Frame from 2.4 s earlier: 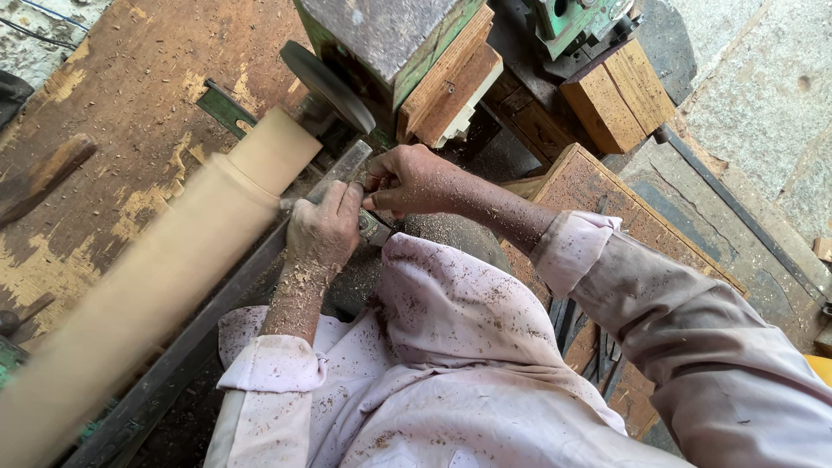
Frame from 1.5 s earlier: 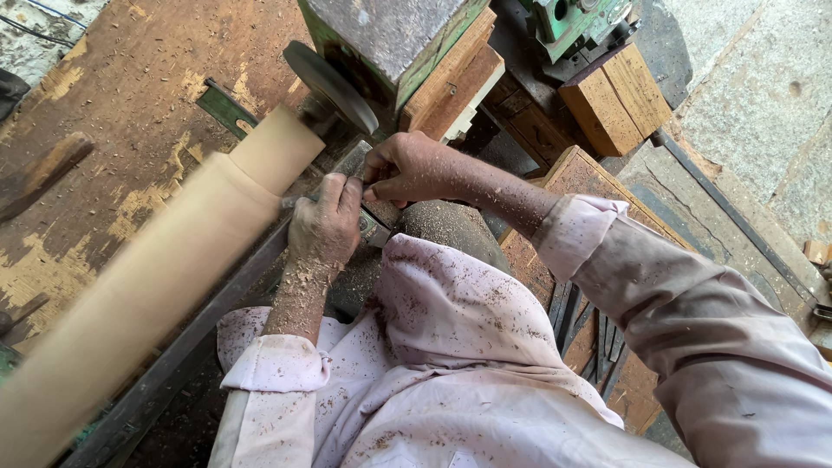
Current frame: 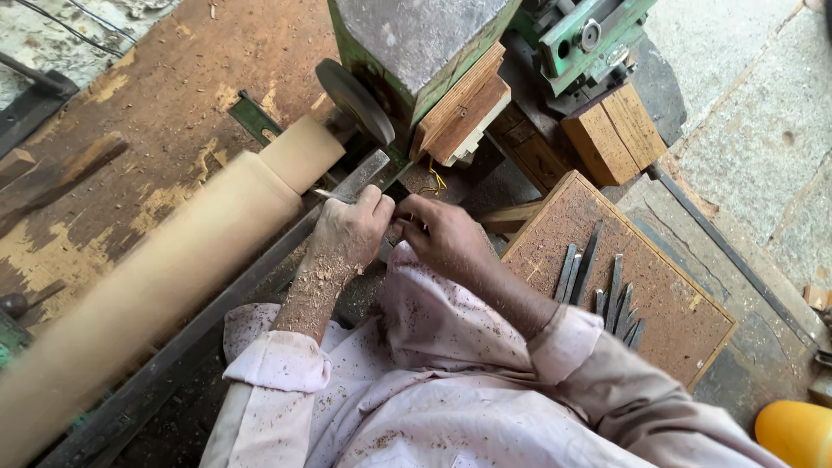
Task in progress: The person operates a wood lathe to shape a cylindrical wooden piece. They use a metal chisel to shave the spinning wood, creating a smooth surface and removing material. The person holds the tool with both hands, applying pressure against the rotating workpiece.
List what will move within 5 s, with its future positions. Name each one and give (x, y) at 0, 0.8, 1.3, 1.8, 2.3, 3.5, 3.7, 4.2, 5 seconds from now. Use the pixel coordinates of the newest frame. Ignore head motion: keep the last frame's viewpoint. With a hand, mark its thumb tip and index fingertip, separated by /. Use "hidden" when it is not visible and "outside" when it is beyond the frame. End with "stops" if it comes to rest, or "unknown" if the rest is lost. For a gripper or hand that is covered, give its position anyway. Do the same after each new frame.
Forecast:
right hand: (400, 228)/(406, 220) (375, 239)/(379, 242) (372, 235)/(376, 239) (373, 237)/(377, 242) (373, 236)/(375, 238) (382, 228)/(387, 234) (383, 225)/(385, 227) (388, 220)/(387, 221) (392, 215)/(391, 210)

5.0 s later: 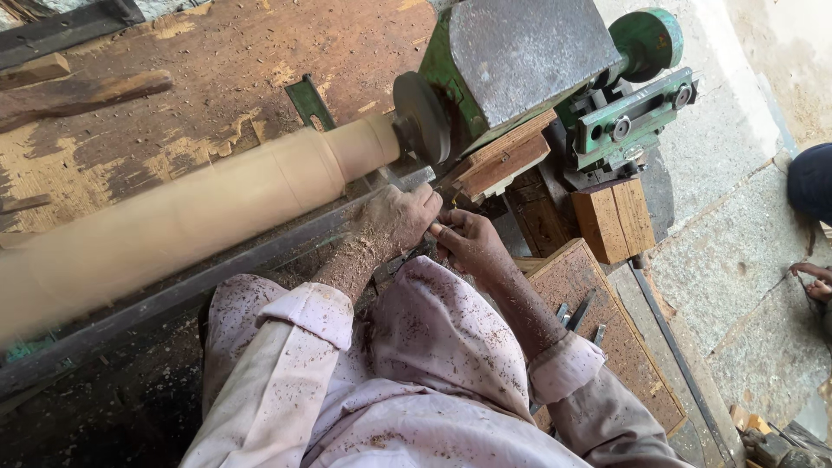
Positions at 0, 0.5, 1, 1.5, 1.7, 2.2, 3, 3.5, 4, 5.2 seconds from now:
short flat steel chisel: (420, 218) (422, 216) (420, 216) (420, 215) (421, 215) (422, 215) (429, 214) (424, 244) (425, 243) (430, 238)
left hand: (426, 213)/(423, 205) (427, 213)/(425, 205) (427, 212)/(426, 204) (428, 210)/(427, 200) (428, 212)/(428, 204) (428, 211)/(429, 202) (427, 211)/(443, 186) (369, 92)/(331, 110) stops
right hand: (433, 225)/(429, 222) (435, 225)/(432, 223) (435, 225)/(432, 224) (436, 221)/(432, 227) (436, 224)/(431, 228) (435, 222)/(431, 225) (439, 228)/(435, 236) (440, 265)/(436, 271) (441, 264)/(432, 269) (446, 260)/(436, 262)

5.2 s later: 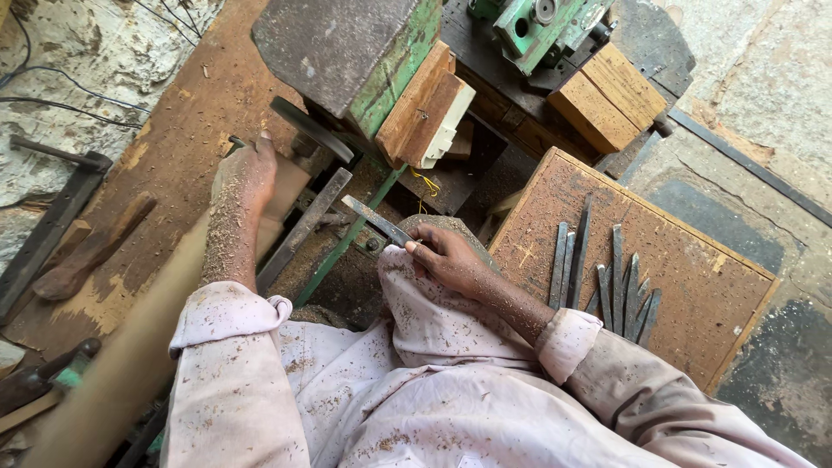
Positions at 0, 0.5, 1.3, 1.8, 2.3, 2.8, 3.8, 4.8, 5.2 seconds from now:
short flat steel chisel: (389, 230) (504, 230) (541, 257) stops
long pointed steel chisel: (578, 257) (578, 257) (594, 276) (724, 229) (429, 287) (406, 259) (388, 223) (380, 228) (386, 224)
left hand: (262, 130)/(256, 157) (267, 139)/(256, 164) (281, 149)/(257, 160) (575, 284)/(568, 248) (430, 255)/(418, 259) (417, 237)/(413, 236) (385, 203)/(382, 200) (380, 198)/(375, 199) (382, 195)/(376, 197)
right hand: (407, 245)/(405, 250) (514, 259)/(511, 259) (583, 279)/(597, 265) (652, 247)/(688, 220) (489, 306)/(489, 275) (457, 275)/(450, 264) (426, 239)/(424, 250) (412, 251)/(413, 269) (417, 244)/(415, 257)

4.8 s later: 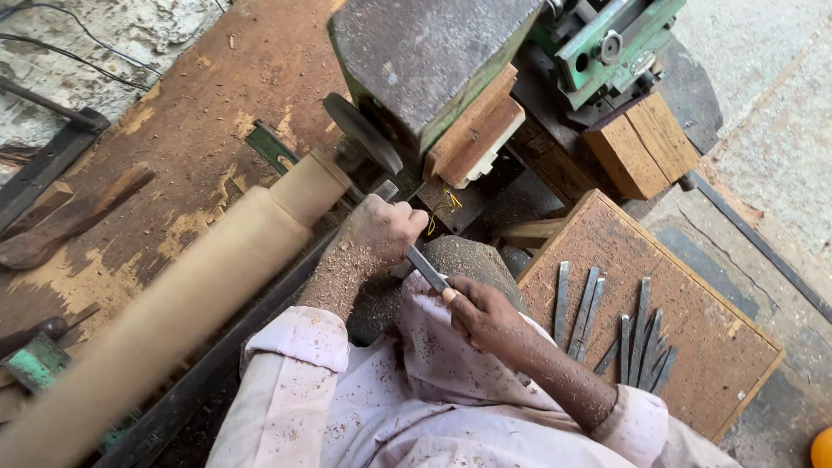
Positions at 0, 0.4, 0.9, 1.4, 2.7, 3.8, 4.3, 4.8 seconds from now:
right hand: (446, 293)/(442, 311) (452, 286)/(444, 298) (451, 279)/(444, 289) (443, 295)/(431, 301) (441, 282)/(433, 293) (443, 279)/(438, 292) (427, 297)/(412, 299) (426, 293)/(413, 298)

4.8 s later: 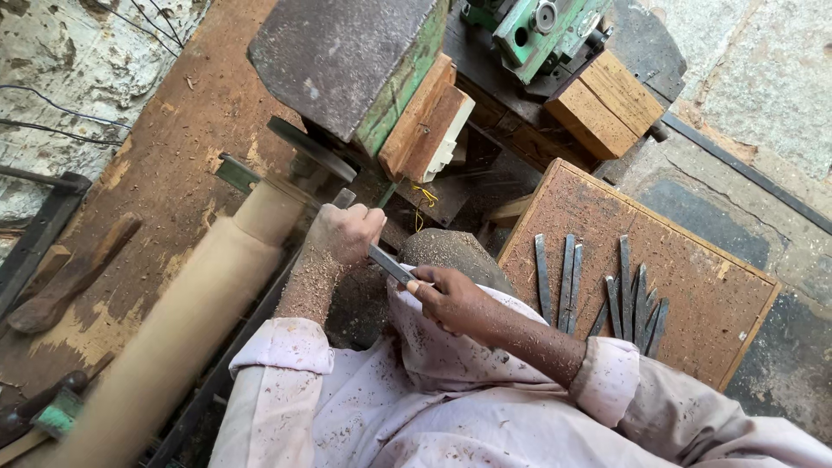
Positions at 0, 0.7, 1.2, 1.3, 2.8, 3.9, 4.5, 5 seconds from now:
long pointed steel chisel: (399, 272) (404, 249) (404, 244) (405, 244) (399, 256) (405, 247) (399, 263) (403, 258)
right hand: (409, 286)/(400, 292) (420, 260)/(416, 266) (425, 255)/(409, 242) (423, 258)/(407, 243) (413, 269)/(409, 275) (421, 259)/(410, 257) (410, 273)/(409, 285) (412, 271)/(410, 280)

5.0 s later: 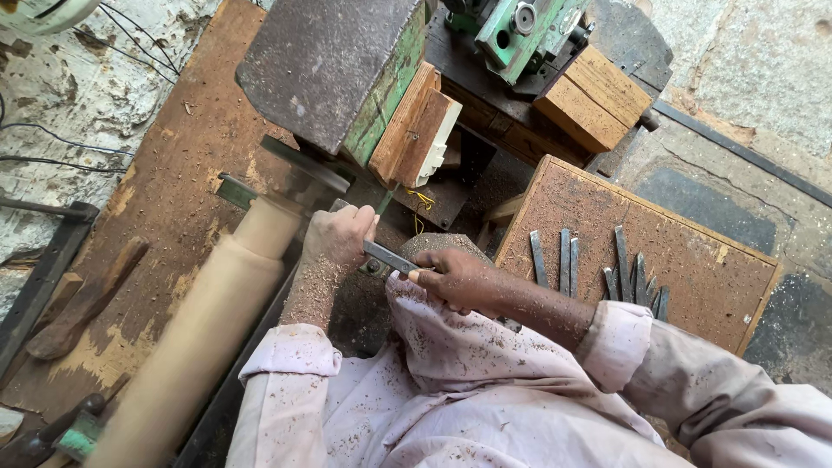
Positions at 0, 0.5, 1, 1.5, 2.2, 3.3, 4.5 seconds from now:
short flat steel chisel: (538, 260) (538, 260) (538, 260) (538, 260) (538, 260) (538, 260) (380, 253)
long pointed steel chisel: (403, 265) (404, 253) (402, 264) (403, 268) (399, 268) (587, 258) (565, 258)
left hand: (376, 217)/(362, 229) (379, 216)/(363, 227) (375, 218)/(361, 228) (376, 219)/(363, 229) (373, 220)/(361, 229) (424, 256)/(410, 257) (387, 252)/(385, 242)
right hand: (412, 277)/(411, 286) (419, 266)/(408, 266) (412, 275)/(409, 282) (413, 279)/(406, 281) (406, 282)/(406, 291) (593, 299)/(606, 287) (397, 267)/(402, 252)

